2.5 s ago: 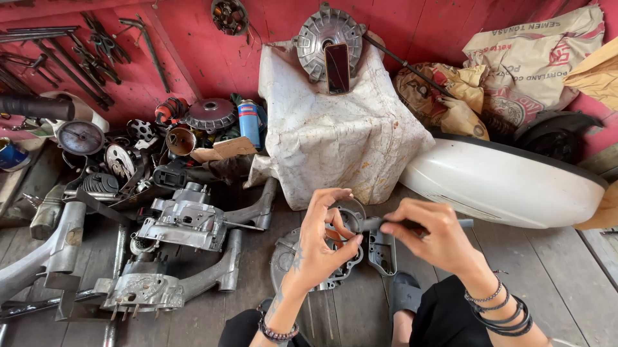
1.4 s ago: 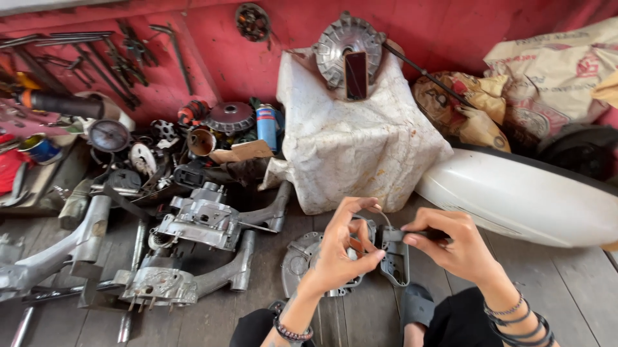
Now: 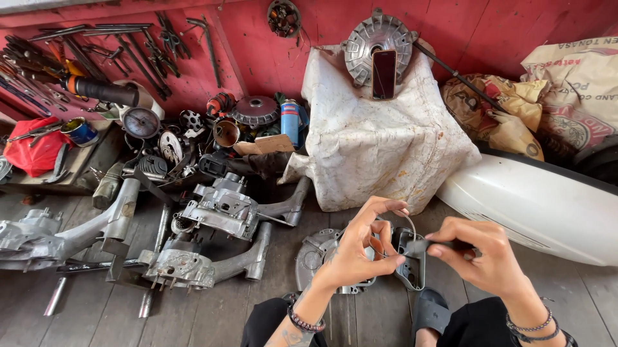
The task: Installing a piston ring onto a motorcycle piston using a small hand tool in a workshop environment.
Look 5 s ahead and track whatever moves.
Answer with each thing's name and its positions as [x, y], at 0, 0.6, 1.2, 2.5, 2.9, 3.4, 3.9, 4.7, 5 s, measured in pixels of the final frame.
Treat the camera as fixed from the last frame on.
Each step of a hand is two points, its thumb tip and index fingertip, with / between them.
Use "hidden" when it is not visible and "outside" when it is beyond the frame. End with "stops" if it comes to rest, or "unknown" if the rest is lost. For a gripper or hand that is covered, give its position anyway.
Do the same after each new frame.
thin metal piston ring: [396, 234] [396, 234] [397, 236] [376, 229] [356, 241] [358, 241] [368, 258] outside outside
flat file with dark sandpaper strip: [449, 248] [455, 243] [457, 240] [426, 232] [405, 231] [411, 212] [436, 219] outside [496, 316]
left hand: [404, 255]/[406, 208] [406, 258]/[409, 208] [407, 258]/[411, 210] [383, 248]/[381, 211] [364, 259]/[363, 214] [364, 266]/[363, 217] [379, 279]/[376, 231] outside outside/[381, 341]
right hand: [429, 248]/[431, 244] [434, 246]/[445, 249] [436, 244]/[439, 241] [411, 239]/[410, 232] [390, 240]/[394, 232] [393, 217]/[401, 208] [417, 224]/[421, 219] outside outside/[445, 310]

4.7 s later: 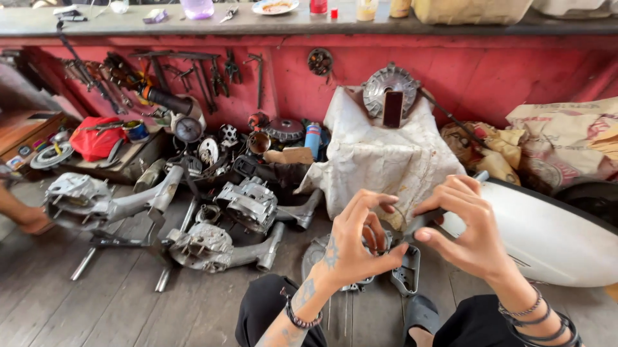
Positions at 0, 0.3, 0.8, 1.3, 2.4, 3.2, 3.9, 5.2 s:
thin metal piston ring: [386, 227] [374, 223] [369, 224] [372, 234] [372, 234] [373, 237] stops
flat file with dark sandpaper strip: [439, 210] [441, 181] [428, 207] [433, 205] [448, 209] [437, 215] [433, 223] [440, 224]
left hand: [409, 243]/[396, 204] [393, 241]/[379, 199] [380, 243]/[371, 205] [385, 254]/[377, 217] [385, 252]/[377, 214] [384, 260]/[380, 202] [380, 260]/[380, 204] [382, 264]/[377, 217]
right hand: [416, 235]/[416, 219] [404, 210]/[417, 192] [391, 241]/[405, 218] [396, 235]/[409, 212] [412, 242]/[420, 215] [397, 249]/[413, 221] [388, 263]/[406, 232] [395, 269]/[411, 234]

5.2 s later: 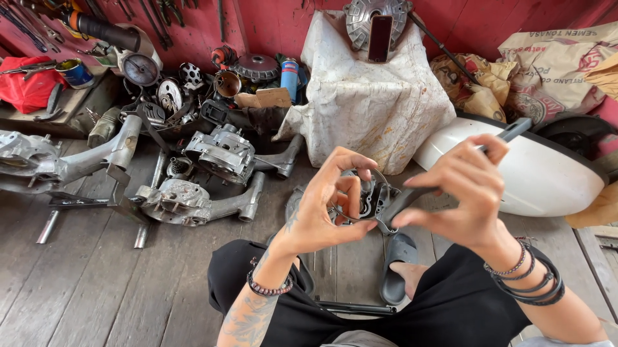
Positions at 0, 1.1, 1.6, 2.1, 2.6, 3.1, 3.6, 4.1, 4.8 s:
thin metal piston ring: [364, 195] [378, 187] [375, 191] [384, 200] [388, 202] [391, 202] [388, 196] stops
flat file with dark sandpaper strip: [446, 174] [458, 160] [455, 160] [461, 162] [467, 167] [476, 165] [461, 168] [469, 156] [468, 155]
left hand: [378, 222]/[373, 168] [349, 168]/[402, 188] [359, 185]/[389, 202] [378, 191]/[382, 213] [385, 195]/[393, 208] [387, 198]/[395, 209] [373, 199]/[386, 212] [373, 198]/[382, 213] [368, 199]/[385, 208]
right hand: [393, 227]/[410, 186] [413, 199]/[432, 167] [395, 201]/[420, 170] [393, 204]/[421, 173] [387, 221]/[414, 187] [397, 220]/[423, 184] [394, 225]/[416, 191] [407, 212]/[430, 175] [400, 205]/[426, 172]

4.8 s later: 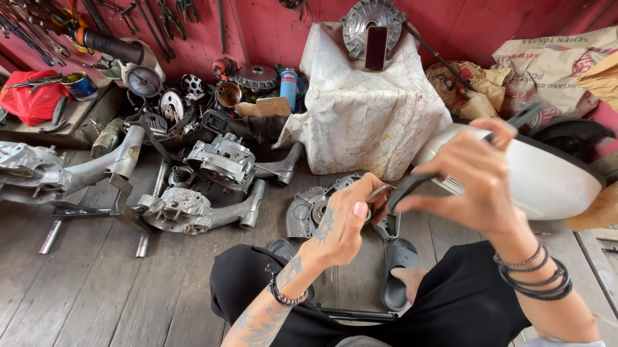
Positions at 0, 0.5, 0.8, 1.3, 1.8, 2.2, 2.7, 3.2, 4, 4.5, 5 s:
thin metal piston ring: [380, 195] [376, 199] [376, 203] [378, 202] [386, 205] [380, 205] [383, 192] [365, 199] [354, 189] [356, 191] [357, 173]
flat file with dark sandpaper strip: [458, 159] [452, 166] [451, 168] [453, 166] [469, 174] [460, 166] [446, 173] [427, 200] [431, 179] [422, 199] [418, 185]
left hand: [362, 201]/[380, 211] [357, 213]/[377, 156] [354, 213]/[378, 155] [362, 215]/[379, 155] [381, 211]/[404, 171] [366, 210]/[396, 163] [366, 220]/[390, 162] [378, 230]/[372, 173] [371, 213]/[363, 165] [376, 222]/[368, 167] [330, 163]/[380, 164]
right hand: [394, 208]/[419, 176] [395, 219]/[414, 184] [395, 217]/[417, 184] [398, 214]/[418, 179] [397, 228]/[426, 191] [395, 218]/[425, 183] [438, 175]/[438, 162] [415, 205]/[407, 191] [412, 181]/[410, 169] [406, 205]/[400, 197] [396, 187]/[399, 175]

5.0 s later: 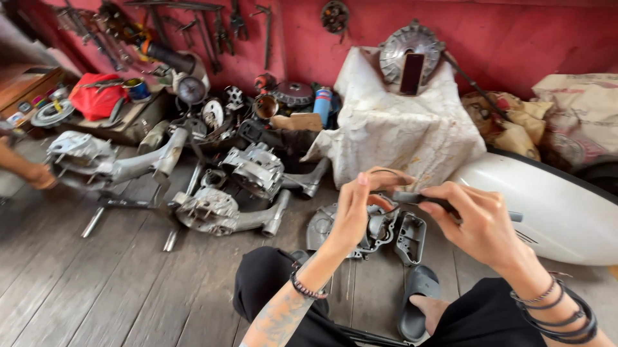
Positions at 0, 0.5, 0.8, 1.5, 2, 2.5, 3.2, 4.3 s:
thin metal piston ring: [388, 187] [388, 194] [403, 195] [387, 201] [381, 197] [369, 195] stops
flat file with dark sandpaper strip: [447, 205] [434, 210] [441, 206] [447, 210] [450, 216] [413, 229] stops
left hand: [364, 174]/[411, 181] [378, 179]/[403, 188] [402, 194]/[416, 183] [367, 169]/[404, 183] [355, 172]/[392, 179] [346, 179]/[382, 183] [351, 182]/[381, 178] [351, 182]/[380, 179]
right hand: [425, 205]/[429, 194] [421, 206]/[423, 201] [428, 203]/[428, 195] [430, 207]/[428, 199] [430, 211]/[426, 200] [402, 224]/[400, 218] [400, 232]/[397, 225] [400, 229]/[397, 223]

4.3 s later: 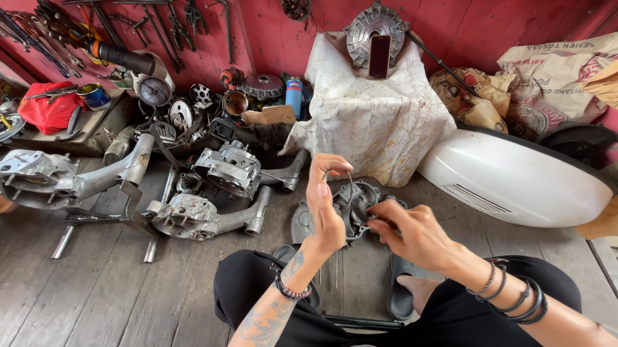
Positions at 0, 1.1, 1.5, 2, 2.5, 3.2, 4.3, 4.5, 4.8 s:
thin metal piston ring: [337, 191] [336, 190] [346, 189] [370, 190] [376, 197] [340, 202] [356, 231] [363, 232] [388, 252]
flat file with dark sandpaper strip: [384, 221] [379, 209] [391, 214] [423, 192] [423, 190] [378, 182] [411, 206] [429, 211] [427, 225]
left hand: [317, 182]/[349, 174] [311, 177]/[347, 172] [321, 168]/[357, 168] [359, 175]/[385, 172] [393, 217]/[390, 211] [350, 208]/[354, 202] [360, 268]/[353, 189] [367, 256]/[358, 193] [398, 284]/[389, 222]
right hand: [375, 221]/[373, 215] [372, 212]/[371, 205] [378, 214]/[376, 205] [389, 196]/[386, 200] [391, 181]/[383, 172] [375, 190]/[381, 176] [405, 232]/[388, 190] [411, 213]/[414, 206] [405, 248]/[406, 224]

